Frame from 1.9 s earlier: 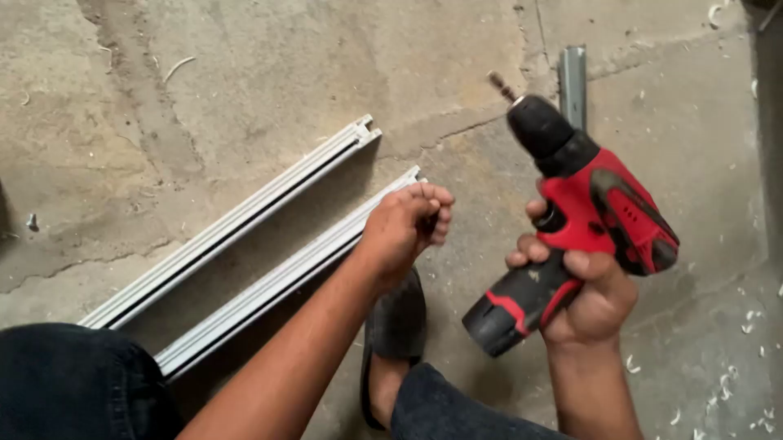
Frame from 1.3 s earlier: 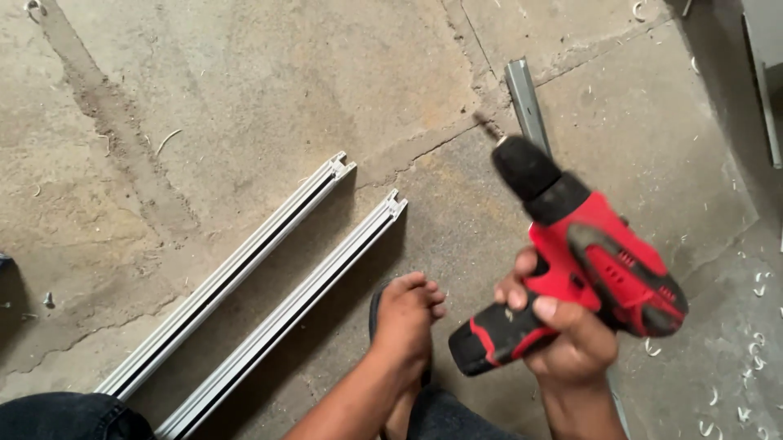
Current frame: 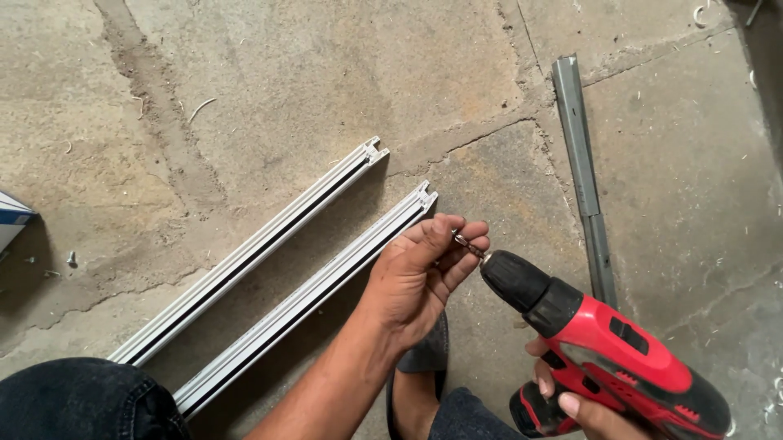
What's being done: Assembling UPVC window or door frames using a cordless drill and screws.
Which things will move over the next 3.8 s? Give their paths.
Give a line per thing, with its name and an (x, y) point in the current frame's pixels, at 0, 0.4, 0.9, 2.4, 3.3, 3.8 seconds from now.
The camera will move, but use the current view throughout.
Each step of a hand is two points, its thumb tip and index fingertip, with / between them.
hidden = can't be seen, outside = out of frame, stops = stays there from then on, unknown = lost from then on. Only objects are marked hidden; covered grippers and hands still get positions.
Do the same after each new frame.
red and black cordless drill: (606, 351) (596, 352) (530, 320) (462, 242) (440, 236) (423, 251)
small metal screw: (456, 235) (452, 239) (440, 250) (424, 233) (422, 240) (422, 240)
left hand: (437, 217)/(457, 223) (433, 222)/(454, 232) (415, 241)/(436, 241) (404, 237)/(418, 227) (434, 237)/(420, 237) (429, 259)/(408, 256)
right hand: (555, 397)/(551, 337) (551, 386)/(550, 338) (535, 354)/(519, 303) (463, 285)/(452, 262) (495, 276)/(482, 257) (465, 284)/(471, 260)

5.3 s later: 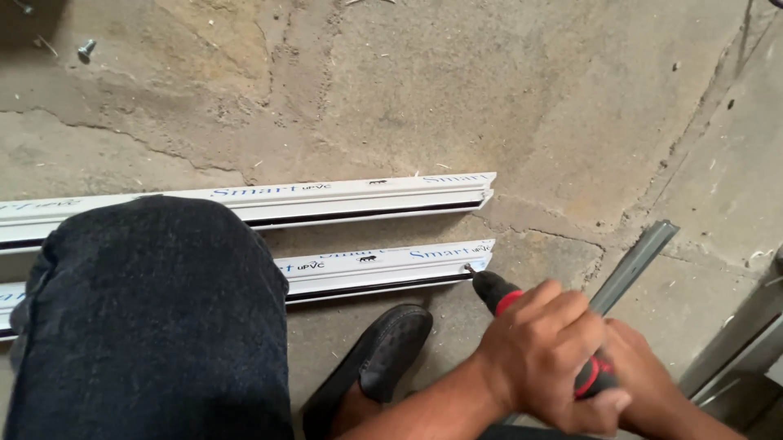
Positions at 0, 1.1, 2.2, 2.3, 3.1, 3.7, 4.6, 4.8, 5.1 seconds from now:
red and black cordless drill: (544, 336) (550, 328) outside outside (613, 437) (625, 436) (544, 372) (521, 397) (492, 410)
white uPVC frame profile: (324, 275) (324, 275) (328, 327) (326, 328) (353, 338) (362, 324) (332, 310) (330, 310) (327, 306)
left hand: (624, 398)/(569, 351) (627, 391)/(578, 342) (434, 318)/(423, 288) (436, 311)/(421, 291) (482, 330)/(477, 305) (505, 306)/(498, 306) (459, 320)/(468, 289) (457, 319)/(465, 289) (456, 317)/(462, 287)
right hand: (559, 368)/(558, 340) (571, 352)/(568, 326) outside/(575, 437) outside outside/(583, 413) outside/(585, 401) (536, 418)/(549, 401) (525, 435)/(529, 357) (506, 434)/(512, 364)

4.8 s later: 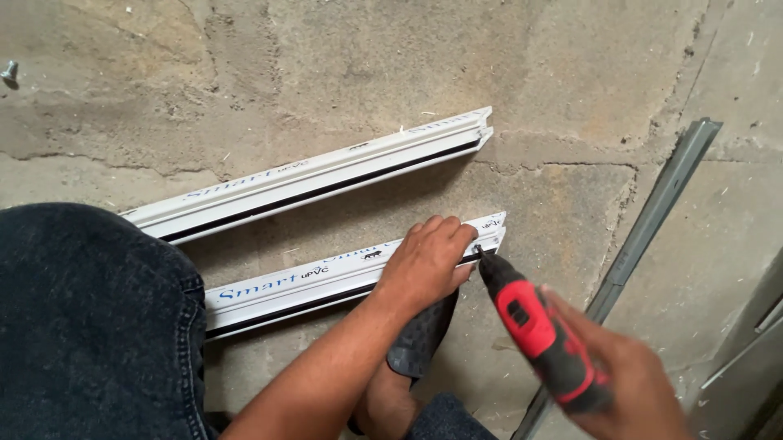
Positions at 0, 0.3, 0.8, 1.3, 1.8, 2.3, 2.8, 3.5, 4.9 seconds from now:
red and black cordless drill: (544, 336) (516, 353) (522, 353) (528, 354) (540, 350) (574, 305) (559, 318) (541, 315) hidden
white uPVC frame profile: (330, 281) (327, 279) (328, 283) (330, 283) (329, 283) (325, 283) (320, 288) (320, 288) (238, 293)
left hand: (469, 270)/(471, 238) (468, 268)/(468, 237) (467, 271)/(468, 237) (467, 270)/(467, 238) (466, 269)/(467, 235) (462, 271)/(462, 238) (644, 395)/(614, 346) (623, 381)/(566, 333) (454, 264)/(447, 232)
right hand: (554, 373)/(547, 295) (535, 375)/(530, 305) (520, 374)/(539, 307) (515, 372)/(549, 303) (537, 375)/(546, 307) (543, 337)/(566, 292) (674, 351)/(607, 325) (584, 332)/(559, 298) unknown

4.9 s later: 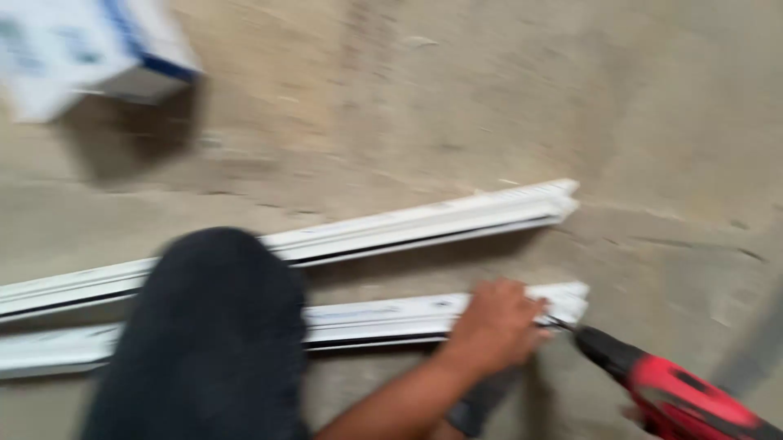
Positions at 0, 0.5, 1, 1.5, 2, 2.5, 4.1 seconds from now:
red and black cordless drill: hidden hidden (720, 425) (725, 420) (738, 399) (747, 385) (655, 436)
white uPVC frame profile: (355, 325) (314, 324) (416, 341) (421, 340) (423, 337) (424, 334) (423, 345)
left hand: (550, 341)/(545, 308) (530, 329)/(535, 302) (564, 352)/(567, 318) (567, 354)/(570, 319) (568, 353)/(570, 320) (570, 353)/(570, 321) (582, 327)/(569, 313)

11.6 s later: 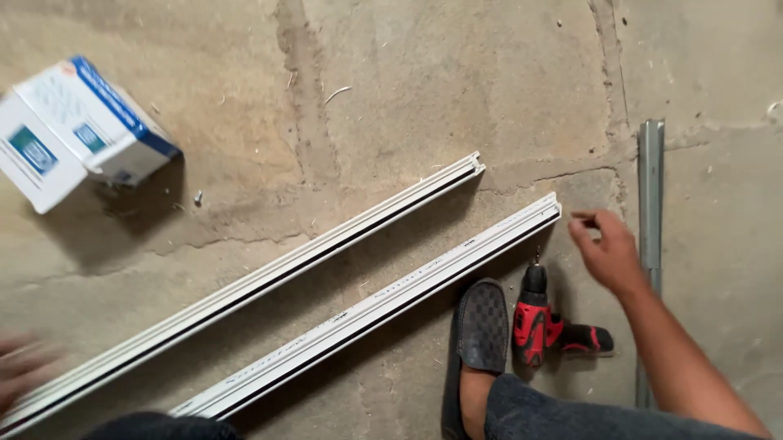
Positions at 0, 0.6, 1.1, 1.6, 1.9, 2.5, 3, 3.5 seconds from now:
red and black cordless drill: (538, 324) (484, 322) (503, 339) (601, 374) (604, 371) (610, 369) (587, 285) (578, 274)
small metal screw: hidden (500, 288) (492, 262) (502, 276) (501, 271) (513, 271) (501, 253) (501, 251)
left hand: (3, 354)/(41, 337) (494, 287)/(505, 271) (492, 261)/(495, 259) (488, 258)/(494, 261) (493, 261)/(502, 264) (508, 261)/(513, 274) (505, 257)/(513, 251) (505, 256)/(517, 255)
right hand: (573, 224)/(576, 214) (504, 360)/(511, 295) (514, 370)/(511, 317) (569, 404)/(569, 362) (572, 403)/(571, 362) (578, 399)/(589, 373) (572, 312)/(573, 282) (564, 309)/(563, 276)

